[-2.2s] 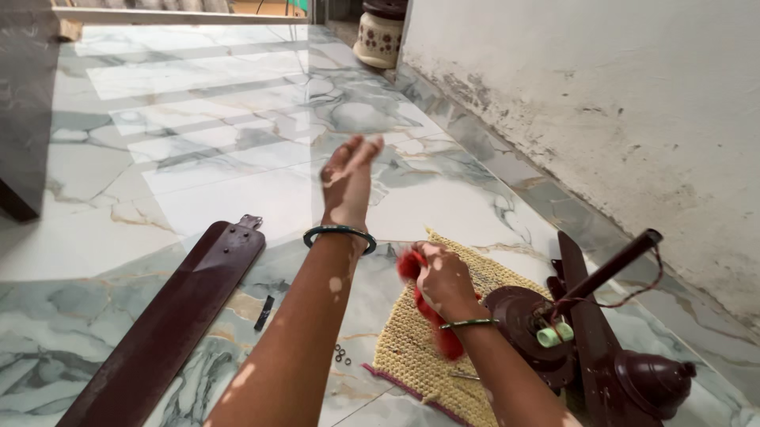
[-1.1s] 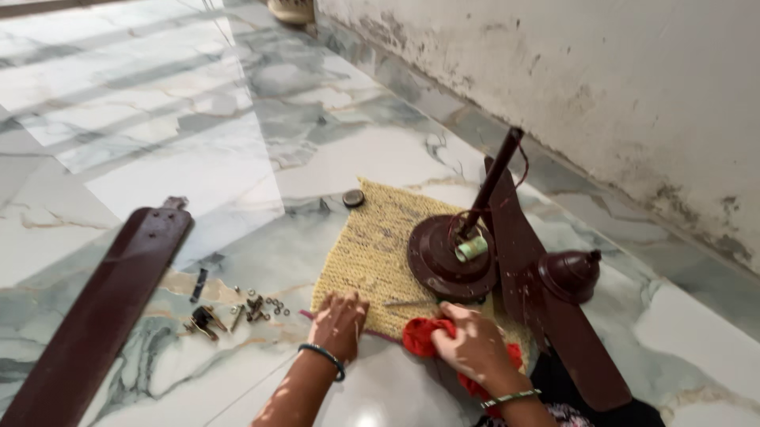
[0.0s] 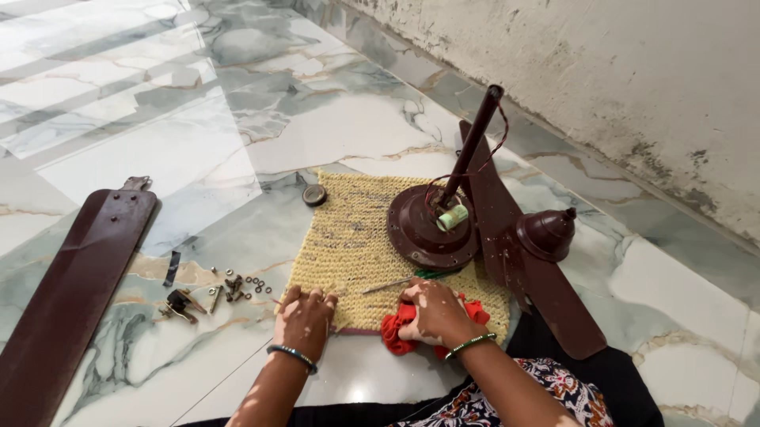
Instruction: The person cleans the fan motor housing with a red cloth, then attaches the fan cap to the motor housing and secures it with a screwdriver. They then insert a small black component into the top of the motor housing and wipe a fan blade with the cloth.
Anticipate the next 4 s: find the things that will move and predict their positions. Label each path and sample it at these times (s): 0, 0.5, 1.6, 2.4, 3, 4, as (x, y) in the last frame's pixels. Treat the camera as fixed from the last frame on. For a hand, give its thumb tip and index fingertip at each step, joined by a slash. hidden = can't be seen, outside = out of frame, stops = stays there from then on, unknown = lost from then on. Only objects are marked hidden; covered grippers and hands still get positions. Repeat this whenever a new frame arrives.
red cloth: (430, 325) (431, 352) (459, 324) (461, 314) (422, 322) (440, 325)
yellow woven mat: (380, 255) (373, 282) (411, 271) stops
brown fan motor housing with downrod and wires: (433, 225) (433, 225) (433, 225) (427, 244) (367, 261) (356, 277)
left hand: (326, 320)/(330, 303) (320, 350)/(328, 332) (353, 330)/(346, 315) (377, 239)/(369, 238) (318, 272)/(311, 264) (314, 309)/(303, 309)
right hand: (403, 333)/(405, 299) (406, 362)/(403, 325) (453, 286)/(463, 287) (465, 272)/(475, 267) (408, 280)/(415, 261) (454, 276)/(452, 266)

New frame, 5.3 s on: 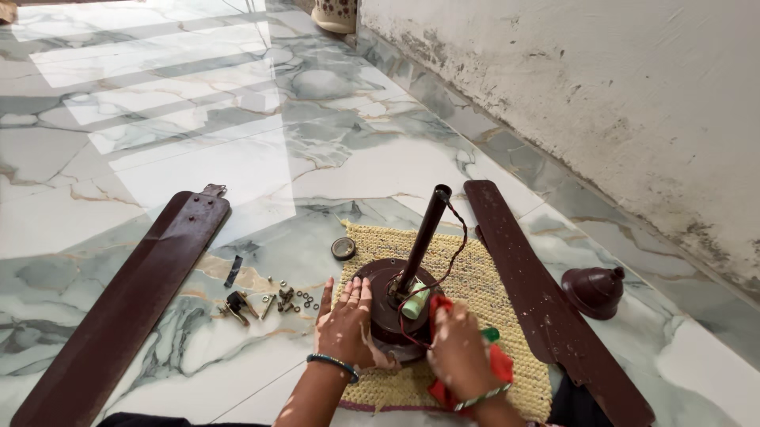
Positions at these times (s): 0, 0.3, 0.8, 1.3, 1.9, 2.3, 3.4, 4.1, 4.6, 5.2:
red cloth: (465, 356) (390, 380) (349, 349) (353, 329) (350, 336) (337, 332) (330, 368) (359, 384) (380, 376) (332, 352)
left hand: (394, 372)/(357, 281) (364, 359)/(354, 292) (351, 323)/(325, 285) (377, 270)/(400, 257) (354, 285)/(368, 273) (348, 335)/(349, 313) (375, 385)/(362, 340) (414, 408)/(419, 379) (435, 384)/(439, 375) (309, 325)/(345, 323)
right hand: (447, 343)/(443, 317) (407, 372)/(396, 362) (390, 327)/(393, 313) (382, 345)/(437, 288) (385, 339)/(435, 293) (385, 342)/(439, 289) (450, 358)/(443, 308) (452, 374)/(439, 336) (470, 355)/(456, 335) (328, 352)/(345, 308)

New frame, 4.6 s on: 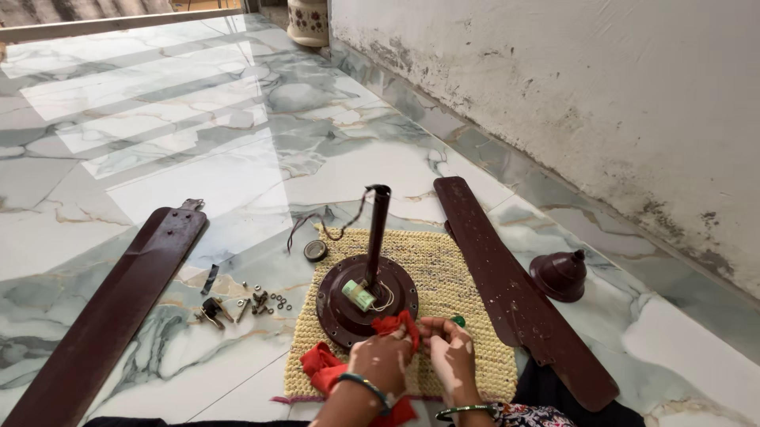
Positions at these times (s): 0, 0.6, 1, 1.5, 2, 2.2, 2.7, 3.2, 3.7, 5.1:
red cloth: (350, 365) (292, 342) (269, 338) (274, 371) (293, 364) stops
left hand: (400, 368)/(405, 360) (264, 317)/(306, 315) (242, 337)/(249, 325) (236, 329)/(240, 324) (265, 325)/(263, 344) (289, 342)/(286, 344) (387, 338)/(392, 334) (490, 305)/(488, 287) (543, 293)/(542, 274) (590, 269)/(608, 245)
right hand: (434, 338)/(421, 320) (281, 340)/(296, 297) (261, 310)/(258, 296) (263, 394)/(262, 351) (361, 361)/(358, 351) (402, 352)/(399, 344) (469, 340)/(464, 332) (548, 309)/(551, 296) (571, 282)/(595, 269) (597, 280)/(597, 272)

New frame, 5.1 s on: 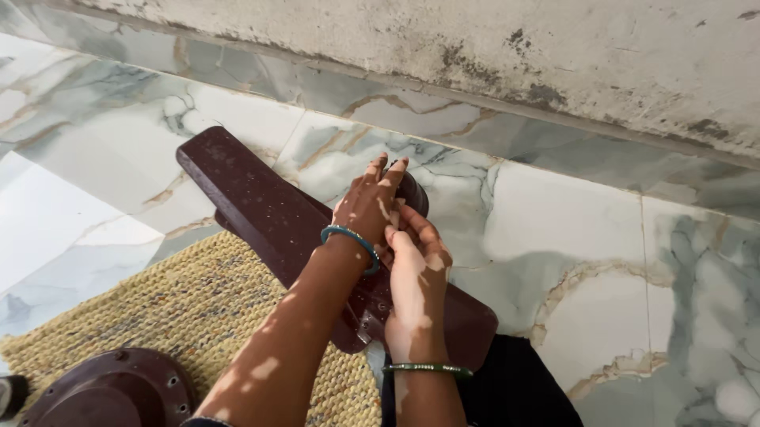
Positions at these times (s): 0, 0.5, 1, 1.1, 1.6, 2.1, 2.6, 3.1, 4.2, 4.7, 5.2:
brown bell-shaped fan cap: (404, 197) (398, 199) (332, 227) (320, 225) (207, 296) outside outside outside outside outside outside
left hand: (396, 201)/(403, 156) (384, 178)/(393, 159) (270, 230)/(263, 207) (248, 250)/(237, 226) outside unknown
right hand: (395, 231)/(397, 211) (416, 237)/(433, 214) (395, 218)/(362, 218) (372, 226)/(352, 212) (189, 383)/(152, 355) unknown

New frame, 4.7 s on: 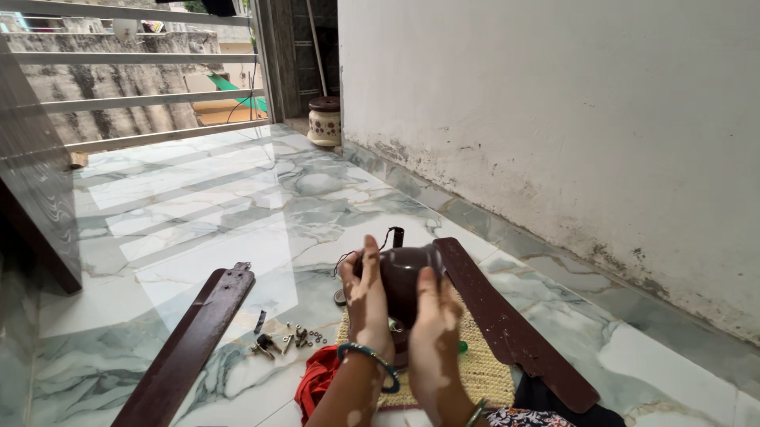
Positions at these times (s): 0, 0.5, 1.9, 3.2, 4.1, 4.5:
brown bell-shaped fan cap: (404, 281) (352, 283) (387, 258) (346, 239) (353, 237) (290, 250)
left hand: (374, 246)/(370, 257) (320, 257)/(356, 249) (352, 216)/(378, 218) (361, 225)/(340, 217) (370, 231)/(342, 215) (315, 236)/(266, 231)
right hand: (435, 272)/(412, 275) (361, 338)/(367, 312) (345, 305)/(362, 235) (441, 241)/(434, 232) (368, 270)/(354, 268) (355, 297)/(362, 297)

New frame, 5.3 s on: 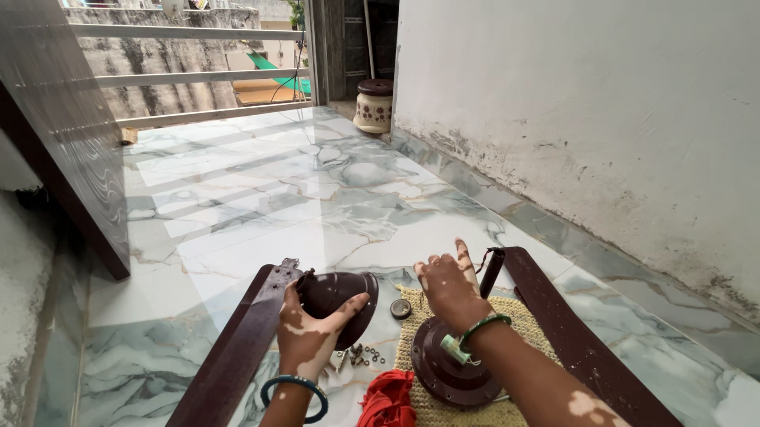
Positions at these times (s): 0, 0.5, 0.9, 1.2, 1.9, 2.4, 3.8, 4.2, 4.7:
brown bell-shaped fan cap: (340, 304) (315, 290) (308, 269) (328, 254) (388, 231) (428, 240) (463, 249) (472, 251) (490, 255)
left hand: (363, 298)/(323, 289) (336, 275)/(304, 282) (329, 249)/(293, 264) (350, 235)/(314, 239) (414, 213)/(376, 215) (463, 225)/(406, 212) (419, 220)/(441, 216) (468, 238)/(432, 211) (432, 207)/(435, 188)
right hand: (441, 284)/(424, 275) (405, 288)/(409, 280) (406, 247)/(400, 236) (472, 206)/(473, 200) (506, 214)/(487, 208) (576, 195)/(558, 180) (488, 271)/(479, 259) (472, 260)/(458, 249) (476, 240)/(464, 220)

